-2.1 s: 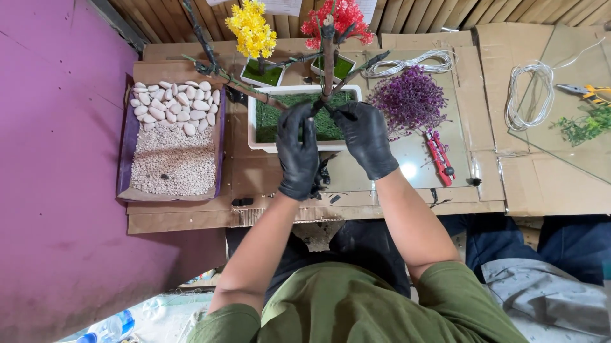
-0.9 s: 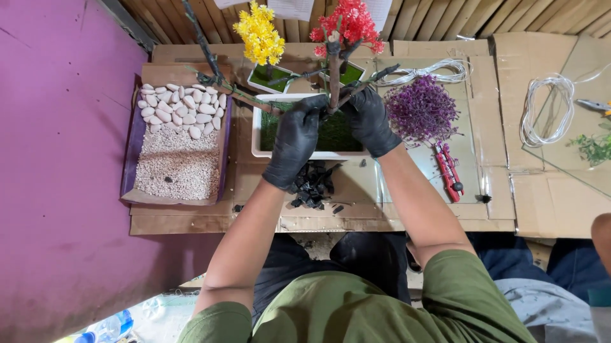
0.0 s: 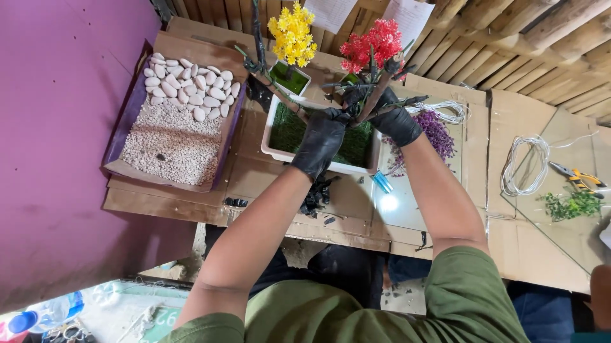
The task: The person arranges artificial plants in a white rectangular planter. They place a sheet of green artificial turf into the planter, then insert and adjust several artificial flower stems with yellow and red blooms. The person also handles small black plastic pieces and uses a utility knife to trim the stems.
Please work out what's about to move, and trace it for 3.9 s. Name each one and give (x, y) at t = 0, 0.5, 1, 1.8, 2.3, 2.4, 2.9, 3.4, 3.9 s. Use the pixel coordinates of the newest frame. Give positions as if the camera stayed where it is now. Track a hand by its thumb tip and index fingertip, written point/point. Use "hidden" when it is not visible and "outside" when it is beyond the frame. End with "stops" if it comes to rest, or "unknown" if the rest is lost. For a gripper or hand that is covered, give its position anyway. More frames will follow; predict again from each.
black plastic strip: (351, 116) (347, 112) (352, 119) (348, 125) (349, 129) (350, 130) (348, 128) (352, 122) (352, 120)
left hand: (347, 121)/(347, 122) (355, 111)/(354, 110) (341, 105)/(341, 107) (344, 124)/(343, 120) (347, 133)/(349, 125) (349, 137)/(350, 126) (336, 129)/(343, 118) (349, 123)/(349, 116) (355, 125)/(356, 117)
right hand: (386, 112)/(387, 104) (361, 103)/(362, 91) (380, 124)/(376, 113) (366, 163)/(363, 154) (349, 139)/(352, 130) (347, 135)/(350, 128) (354, 131)/(353, 128) (354, 129)/(358, 129) (397, 170)/(406, 163)

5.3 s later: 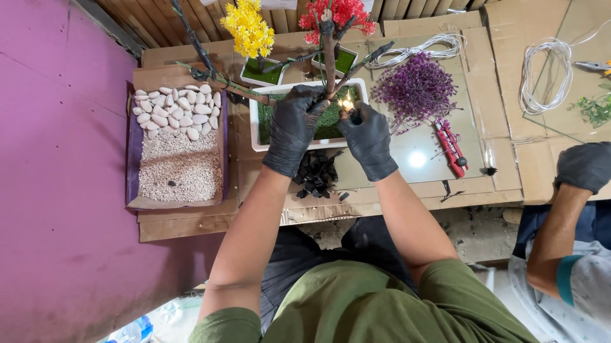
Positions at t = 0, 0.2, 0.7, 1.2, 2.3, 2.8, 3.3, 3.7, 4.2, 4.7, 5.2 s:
blue lighter: (347, 112) (349, 112) (338, 107) hidden (344, 110) (339, 106) (355, 115) (358, 113) (387, 113) (392, 142) (387, 150)
left hand: (330, 99)/(326, 93) (328, 100)/(325, 93) (331, 97)/(326, 91) (329, 99)/(325, 91) (332, 100)/(327, 92) (331, 97)/(326, 90) (329, 97)/(325, 90) (328, 117)/(326, 91) (294, 176)/(296, 173) (279, 190)/(290, 194) (268, 190)/(272, 191)
right hand: (340, 118)/(349, 111) (340, 118)/(347, 113) (324, 117)/(335, 113) (318, 97)/(332, 99) (336, 116)/(343, 113) (330, 115)/(339, 112) (347, 121)/(356, 120) (348, 122)/(353, 112) (368, 122)/(377, 102) (389, 150)/(394, 133) (380, 160)/(386, 148)

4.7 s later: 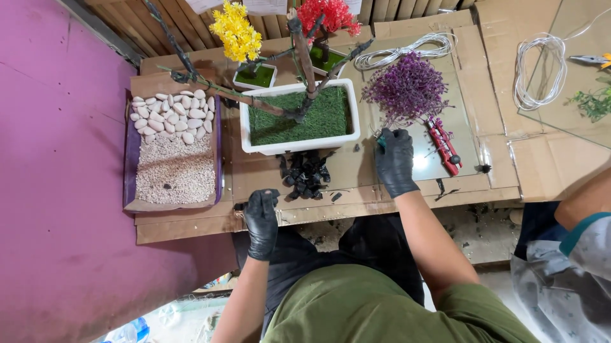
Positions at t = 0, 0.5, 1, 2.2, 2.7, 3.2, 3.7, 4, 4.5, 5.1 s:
black plastic strip: hidden hidden hidden (327, 167) (328, 165) (326, 158) (331, 173) (331, 173) (324, 144) (313, 119)
left hand: (267, 189)/(277, 194) (257, 190)/(261, 191) (262, 193)/(260, 180) (309, 195)/(317, 195) (324, 155)/(327, 157) (312, 150)/(310, 144) (315, 155)/(313, 144) (312, 151)/(313, 141) (317, 132)/(317, 125) (307, 111)/(305, 103)
right hand: (379, 148)/(383, 132) (367, 158)/(372, 145) (346, 173)/(353, 153) (326, 174)/(328, 169) (339, 181)/(340, 179) (343, 182)/(345, 179) (345, 190)/(346, 187) (347, 190)/(346, 185) (316, 156)/(323, 135) (315, 130)/(320, 123)

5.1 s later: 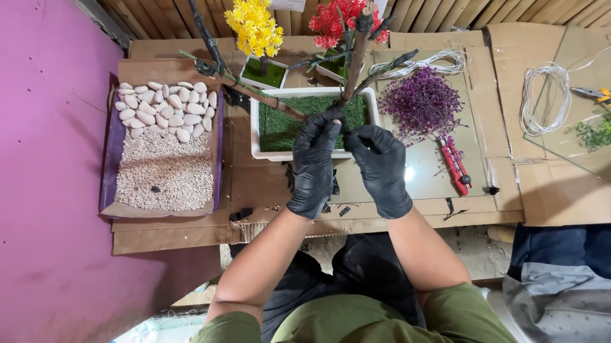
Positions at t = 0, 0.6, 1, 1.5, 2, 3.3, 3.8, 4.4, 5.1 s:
black plastic strip: (345, 129) (335, 108) (334, 106) (341, 101) (340, 104) (353, 109) (349, 110) (360, 96) (347, 96)
left hand: (343, 120)/(341, 110) (325, 118)/(326, 97) (323, 104)/(328, 72) (347, 92)/(347, 87) (335, 87)/(338, 91) (335, 97)/(343, 91) (337, 100)/(339, 96) (338, 102)/(349, 106) (336, 102)/(349, 104)
right hand: (342, 140)/(350, 133) (340, 116)/(344, 114) (337, 114)/(340, 112) (341, 113)/(342, 110) (344, 117)/(348, 116) (363, 117)/(367, 110) (358, 113)/(362, 107) (370, 91)/(372, 86) (344, 93)/(342, 84)

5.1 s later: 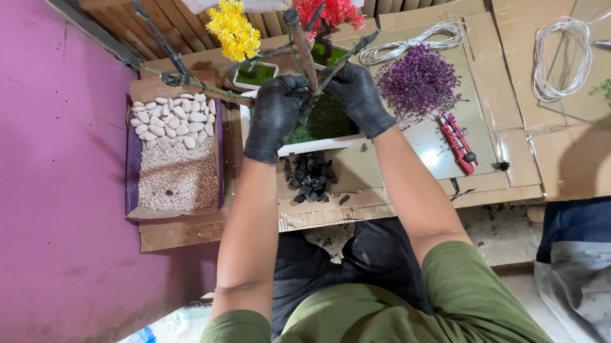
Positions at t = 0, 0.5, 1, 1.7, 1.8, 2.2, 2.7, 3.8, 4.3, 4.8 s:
black plastic strip: (320, 84) (316, 91) (323, 88) (316, 89) (317, 86) (302, 72) (284, 65) (309, 99) (314, 102) (315, 97)
left hand: (306, 91)/(319, 91) (300, 80)/(301, 64) (317, 71)/(313, 81) (311, 84)/(313, 79) (311, 83)/(313, 75) (307, 83)/(311, 75) (301, 74)/(300, 71) (302, 107)/(299, 102) (320, 118)/(316, 110) (335, 134)/(334, 124)
right hand: (320, 81)/(316, 73) (323, 66)/(323, 65) (320, 54)/(319, 51) (315, 102)/(324, 85) (315, 97)/(322, 84) (314, 93)/(314, 89) (312, 89)/(316, 87) (314, 91)/(320, 86) (321, 85)/(321, 103) (315, 106)/(317, 103)

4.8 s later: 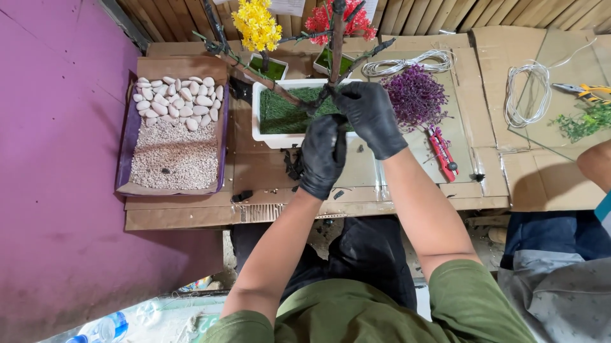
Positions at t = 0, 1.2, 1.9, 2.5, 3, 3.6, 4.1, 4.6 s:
black plastic strip: (330, 92) (342, 81) (331, 82) (325, 86) (325, 90) (329, 87) (330, 86) (337, 84)
left hand: (346, 127)/(347, 117) (330, 85)/(330, 79) (318, 85)/(331, 85) (322, 77)/(328, 80) (324, 80)/(329, 68) (327, 72)/(328, 65) (319, 58)/(325, 61) (297, 53)/(314, 44)
right hand: (329, 101)/(331, 99) (349, 78)/(350, 78) (335, 63)/(336, 56) (344, 50)/(340, 40) (381, 39)/(386, 35) (332, 72)/(332, 69) (336, 75)/(336, 75) (347, 83)/(348, 83)

